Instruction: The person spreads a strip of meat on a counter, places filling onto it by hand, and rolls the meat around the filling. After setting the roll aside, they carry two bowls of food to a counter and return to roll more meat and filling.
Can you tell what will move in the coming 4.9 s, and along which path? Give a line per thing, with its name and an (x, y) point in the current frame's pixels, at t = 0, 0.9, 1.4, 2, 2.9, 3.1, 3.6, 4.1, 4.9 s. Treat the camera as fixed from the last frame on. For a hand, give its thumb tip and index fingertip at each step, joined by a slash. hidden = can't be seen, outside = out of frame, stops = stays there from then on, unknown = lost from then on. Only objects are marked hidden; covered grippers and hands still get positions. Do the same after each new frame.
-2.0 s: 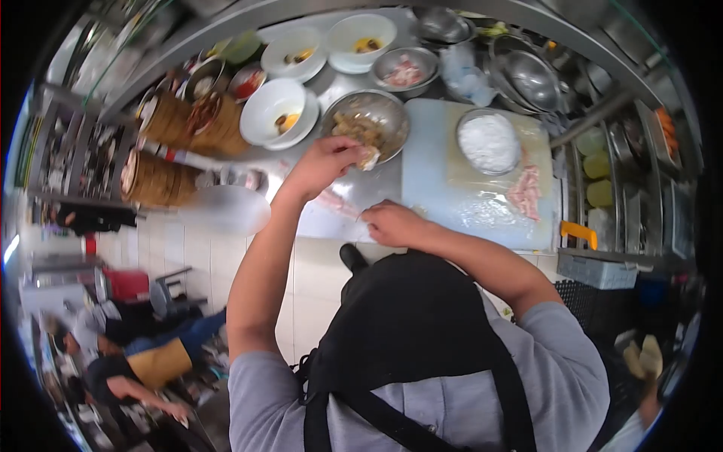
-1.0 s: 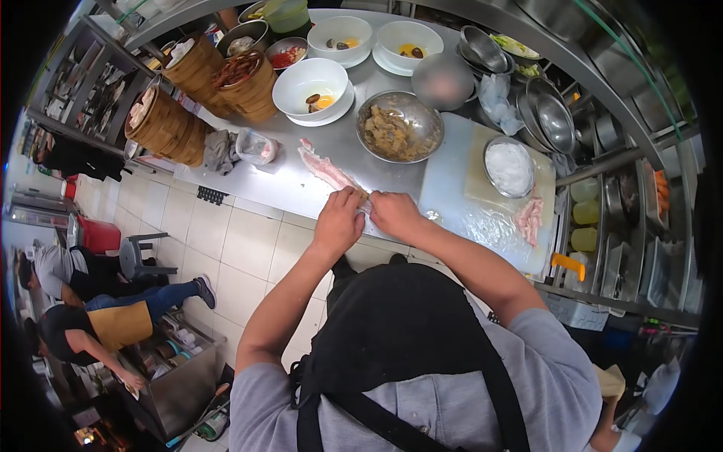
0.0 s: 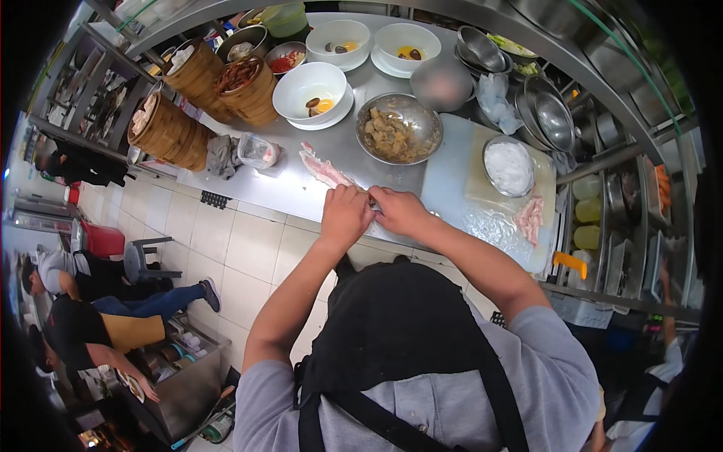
raw pork belly strip: (327, 171) (324, 170) (324, 168) (326, 169) (329, 173) (323, 167) (330, 175) (333, 180) (339, 194)
left hand: (368, 207)/(366, 203) (360, 204)/(359, 191) (353, 190)/(347, 188) (350, 199)/(346, 190) (348, 193)/(338, 182) (346, 194)/(342, 180) (345, 202)/(342, 187) (336, 186)/(332, 174) (341, 195)/(338, 188)
right hand: (376, 212)/(377, 197) (371, 196)/(370, 189) (375, 200)/(374, 193) (363, 190)/(363, 184) (371, 196)/(370, 190) stops

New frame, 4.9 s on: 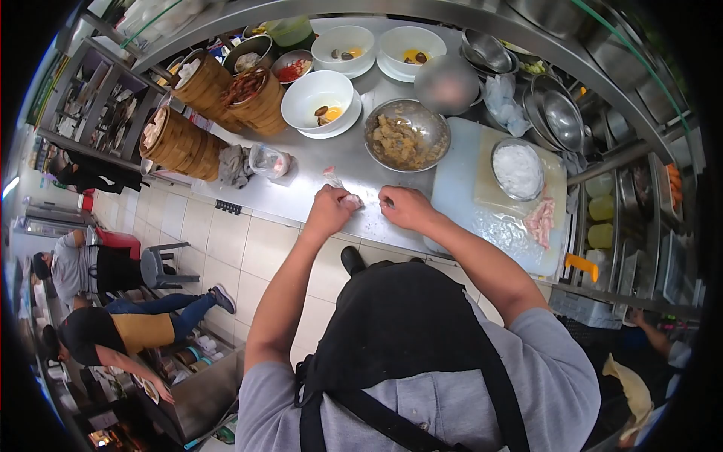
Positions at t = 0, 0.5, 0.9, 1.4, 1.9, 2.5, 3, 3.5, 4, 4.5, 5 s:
raw pork belly strip: (350, 201) (347, 191) (339, 185) (336, 176) (330, 173) (290, 183) (266, 157) (263, 164) (275, 162) hidden hidden
left hand: (351, 203)/(348, 195) (347, 202)/(341, 190) (340, 190)/(334, 182) (335, 184)/(329, 167) (324, 163)/(337, 161) (272, 173)/(287, 177) (250, 173)/(256, 168) (243, 169)/(245, 157) (249, 172)/(258, 162) (255, 165)/(259, 163) (247, 166)/(257, 154)

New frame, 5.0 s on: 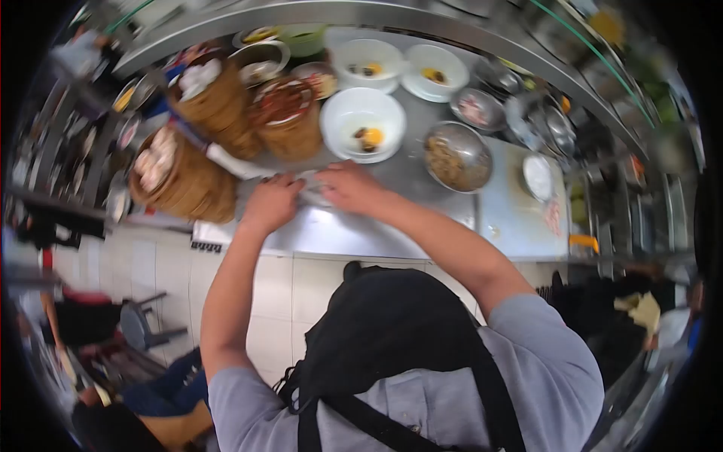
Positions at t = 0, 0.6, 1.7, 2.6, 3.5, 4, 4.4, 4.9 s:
raw pork belly strip: (551, 220) (551, 220) (578, 216) (590, 223) (557, 209) (444, 213) (422, 212) (421, 211)
left hand: (288, 202)/(299, 185) (458, 216)/(469, 210) (584, 217)/(583, 213) (585, 214)/(584, 212) (582, 202)/(581, 197) (413, 199)/(412, 192) (388, 209)/(394, 194) (394, 206)/(395, 190)
right hand: (327, 194)/(318, 185) (538, 229)/(538, 226) (600, 221)/(596, 223) (610, 229)/(608, 233) (546, 223)/(533, 210) (461, 232)/(462, 232) (447, 253)/(441, 242) (447, 246)/(446, 237)

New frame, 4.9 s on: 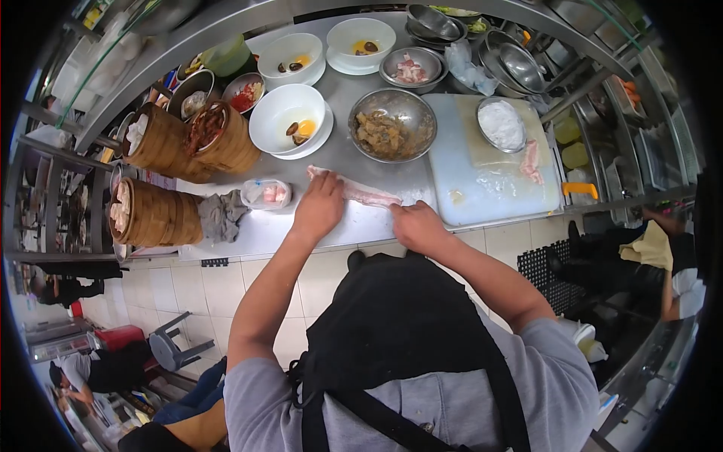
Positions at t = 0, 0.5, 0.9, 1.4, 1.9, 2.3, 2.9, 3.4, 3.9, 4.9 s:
raw pork belly strip: (531, 163) (531, 163) (531, 163) (531, 163) (531, 163) (531, 163) (538, 163) (516, 168) (545, 164) (484, 199)
left hand: (333, 193)/(331, 177) (367, 215)/(358, 186) (363, 220)/(349, 189) (339, 198)/(322, 173) (302, 174)/(301, 171) (432, 170)/(431, 169) (554, 169)/(552, 161) (539, 146)/(537, 139) (563, 157)/(563, 152) (458, 213)/(449, 209)
right hand: (401, 222)/(398, 213) (400, 225)/(401, 218) (401, 224)/(402, 220) (402, 224)/(403, 219) (401, 224)/(403, 217) (444, 192)/(445, 179) (610, 159)/(609, 158) (564, 189)/(565, 190) (553, 173)/(551, 160) (573, 187)/(572, 184)

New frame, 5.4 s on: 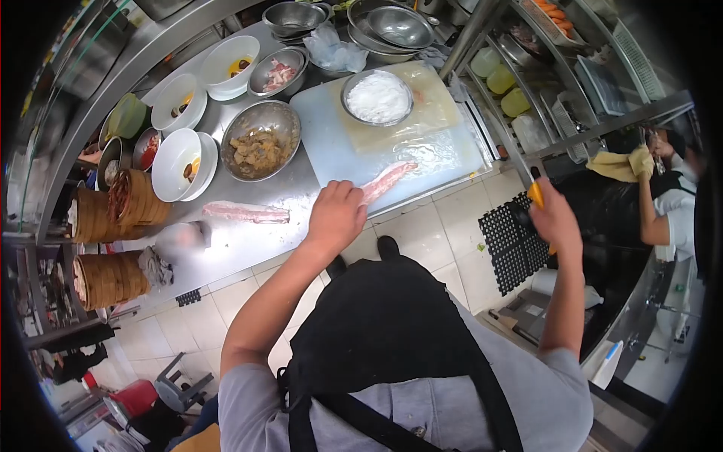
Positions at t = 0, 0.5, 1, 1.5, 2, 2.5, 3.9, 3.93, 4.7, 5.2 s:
short piece of pork belly: hidden hidden hidden (331, 179) (310, 191) (290, 227) (290, 236) (287, 234) (250, 215) (249, 216)
orange-handled knife: (535, 194) (417, 240) (410, 236) (506, 196) (501, 142) (503, 125) (497, 126) stops
left hand: (361, 209)/(359, 196) (368, 201)/(368, 196) (367, 200)/(366, 197) (316, 165)/(322, 162) (301, 184)/(294, 165) (282, 221)/(280, 202) (277, 251)/(276, 246) (276, 251)/(274, 246) (223, 220)/(224, 211) (233, 230)/(231, 216)
right hand: (533, 204)/(533, 185) (425, 257)/(427, 243) (416, 255)/(418, 242) (508, 200)/(509, 189) (506, 142)/(505, 135) (498, 118)/(506, 108) (307, 248)/(315, 248) (308, 248)/(316, 248) (271, 230)/(270, 225) (279, 227)/(265, 211)

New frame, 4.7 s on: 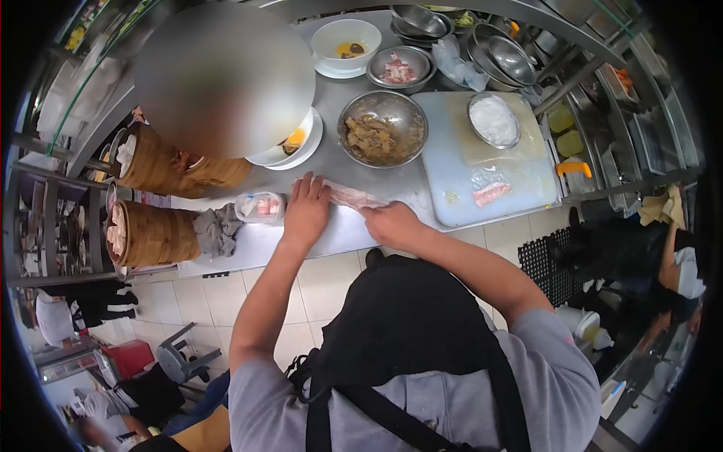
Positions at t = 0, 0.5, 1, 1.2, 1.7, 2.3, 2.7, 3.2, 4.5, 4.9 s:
short piece of pork belly: (357, 200) (354, 200) (373, 205) stops
lump of brown filling: hidden hidden hidden hidden hidden hidden (414, 137) (407, 135) hidden (438, 143)
left hand: (324, 199)/(326, 189) (331, 212)/(332, 197) (361, 137)/(363, 129) (361, 132)/(361, 127) (387, 146)/(394, 140) (395, 145)/(403, 138) (410, 128)/(411, 123) (407, 136)/(408, 129) (504, 119)/(499, 116) (433, 145)/(431, 144)
right hand: (373, 220)/(371, 215) (381, 218)/(370, 200) (394, 224)/(382, 207) (407, 223)/(395, 207) (421, 221)/(411, 210) (421, 221)/(414, 213) (428, 142)/(427, 117) (414, 143)/(416, 135) (490, 202)/(484, 192) (462, 210)/(454, 201)

